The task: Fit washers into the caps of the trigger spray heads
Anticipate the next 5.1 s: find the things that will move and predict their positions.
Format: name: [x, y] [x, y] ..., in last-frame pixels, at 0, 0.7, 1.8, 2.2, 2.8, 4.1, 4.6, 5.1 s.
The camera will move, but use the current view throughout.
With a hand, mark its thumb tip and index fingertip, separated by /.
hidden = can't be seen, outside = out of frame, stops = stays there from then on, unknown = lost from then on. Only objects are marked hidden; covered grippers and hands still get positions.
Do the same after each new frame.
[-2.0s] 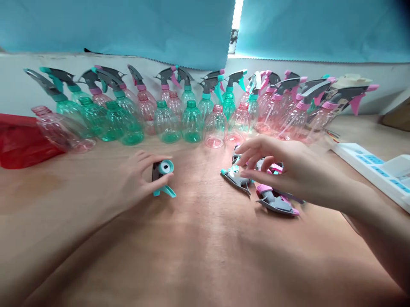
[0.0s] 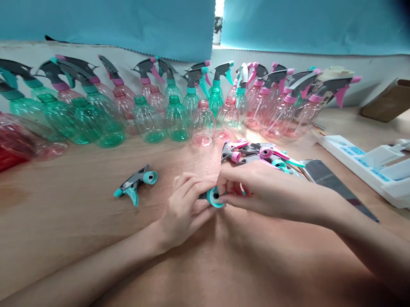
right hand: [224, 200]/[228, 199] [230, 208]/[228, 200] [225, 207]/[230, 198] [232, 211]/[232, 205] [228, 203]/[230, 199] [229, 208]/[235, 203] [227, 204]/[232, 206] [231, 202]/[223, 202]

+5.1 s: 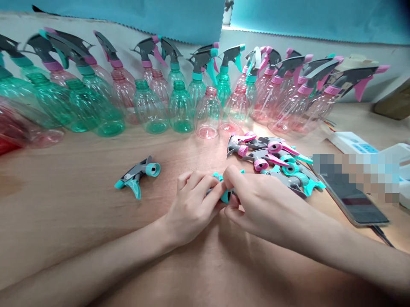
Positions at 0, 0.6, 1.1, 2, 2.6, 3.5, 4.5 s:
left hand: [227, 195]/[224, 190] [225, 192]/[228, 179] [228, 196]/[228, 181] [230, 197]/[226, 186] [230, 197]/[227, 188] [233, 199]/[228, 184] [228, 198]/[224, 183]
right hand: [240, 197]/[232, 197] [239, 184]/[259, 179] [237, 178]/[247, 171] [239, 197]/[223, 174] [246, 195]/[226, 173] [242, 193]/[222, 172] [233, 190]/[223, 171]

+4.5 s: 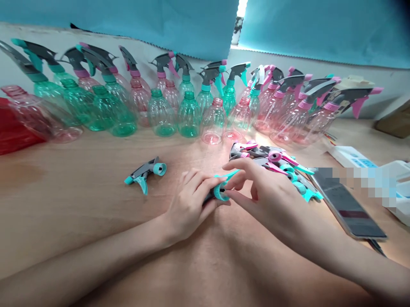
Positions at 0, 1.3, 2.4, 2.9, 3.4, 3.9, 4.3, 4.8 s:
teal and grey spray head: [218, 189] [161, 169] [166, 167] stops
pink and grey spray head: [240, 152] [240, 152] [223, 169] [217, 184] [219, 183] [221, 183] [222, 182] [225, 190]
pink and grey spray head: hidden hidden [259, 149] [253, 151] [254, 152] [249, 158] [240, 161] [240, 159]
white washer: hidden hidden [224, 174] [216, 189] [217, 190] [217, 190] [217, 191] [222, 199]
left hand: [228, 198]/[225, 184] [175, 185]/[177, 182] [221, 180]/[226, 169] [214, 193]/[219, 183] [217, 196]/[220, 184] [215, 195]/[220, 185] [215, 196]/[221, 185] [222, 204]/[226, 192]
right hand: [233, 191]/[224, 173] [246, 215]/[239, 215] [247, 155]/[248, 147] [240, 158]/[243, 150] [243, 155]/[249, 147] [242, 159]/[249, 159] [241, 172]/[241, 162] [235, 188]/[233, 185]

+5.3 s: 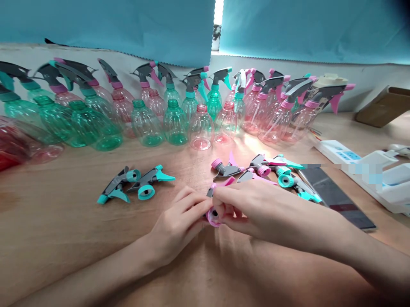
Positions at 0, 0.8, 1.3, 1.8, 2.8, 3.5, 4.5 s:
pink and grey spray head: [215, 210] [209, 199] [210, 201] [208, 201] [209, 202] [210, 204] [214, 209]
white washer: [215, 214] [213, 206] [211, 201] [213, 196] [228, 195] [236, 204] [216, 209]
left hand: [211, 215]/[218, 216] [203, 206]/[214, 206] [202, 204]/[213, 205] [204, 206]/[213, 200] [205, 209]/[218, 192] [206, 211]/[218, 196] [210, 216]/[222, 202]
right hand: [221, 215]/[229, 218] [226, 211]/[220, 219] [219, 203]/[213, 202] [214, 199]/[211, 199] [222, 183]/[220, 188] [209, 181]/[220, 179] [215, 187]/[214, 196]

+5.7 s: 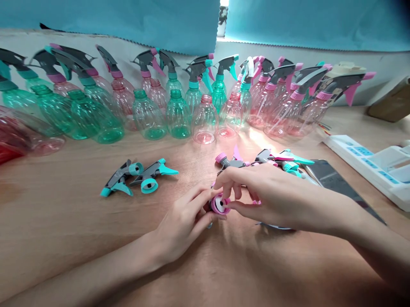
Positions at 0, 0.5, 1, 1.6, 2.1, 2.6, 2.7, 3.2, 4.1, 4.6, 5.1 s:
pink and grey spray head: [217, 204] [219, 204] [219, 204] [220, 205] [218, 203] [201, 190] [178, 175] [149, 173] [152, 167] stops
pink and grey spray head: [229, 160] [229, 160] [229, 160] [229, 160] [229, 160] [229, 160] [229, 160] [229, 160] [239, 162] [223, 167] [211, 188]
white washer: [221, 204] [222, 205] [221, 205] [223, 206] [221, 204] [204, 196] [180, 180] [152, 175] [156, 170] stops
left hand: [214, 209]/[225, 198] [217, 211]/[225, 208] [221, 213]/[227, 206] [221, 212]/[229, 207] [219, 209]/[227, 201] [201, 201]/[208, 179] [181, 186]/[184, 165] [145, 189]/[152, 168] [246, 171]/[243, 156] [231, 176]/[232, 165] [212, 177]/[203, 168]
right hand: [231, 207]/[223, 201] [227, 207]/[209, 193] [227, 208]/[212, 189] [234, 207]/[213, 188] [226, 205]/[211, 182] [225, 205]/[218, 186] [227, 205]/[221, 188] [240, 204]/[227, 185] [274, 154]/[277, 145] [251, 174]/[251, 156] [233, 223]/[230, 177]

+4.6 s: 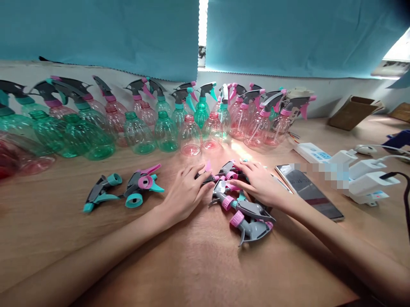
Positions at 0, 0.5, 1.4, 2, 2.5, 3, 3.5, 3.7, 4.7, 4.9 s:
pink and grey spray head: [205, 177] [194, 195] [170, 205] [166, 207] [165, 203] [164, 204] [169, 209] [167, 211] [165, 204] [165, 204]
white washer: hidden hidden [175, 204] [177, 207] [175, 205] [180, 206] [185, 207] [183, 209] [174, 205] [178, 207]
left hand: [213, 184]/[215, 175] [196, 186]/[189, 178] [179, 209]/[178, 198] [179, 214]/[181, 201] [174, 210]/[179, 197] [175, 211]/[180, 205] [179, 215]/[183, 210] [179, 216]/[184, 207] [180, 215]/[177, 197] [180, 215]/[177, 198]
right hand: [230, 181]/[232, 165] [214, 226]/[212, 185] [196, 196]/[198, 198] [183, 209]/[186, 197] [179, 215]/[182, 203] [184, 211]/[180, 208] [193, 212]/[182, 213] [194, 211]/[184, 210] [187, 201]/[183, 205] [191, 197]/[185, 203]

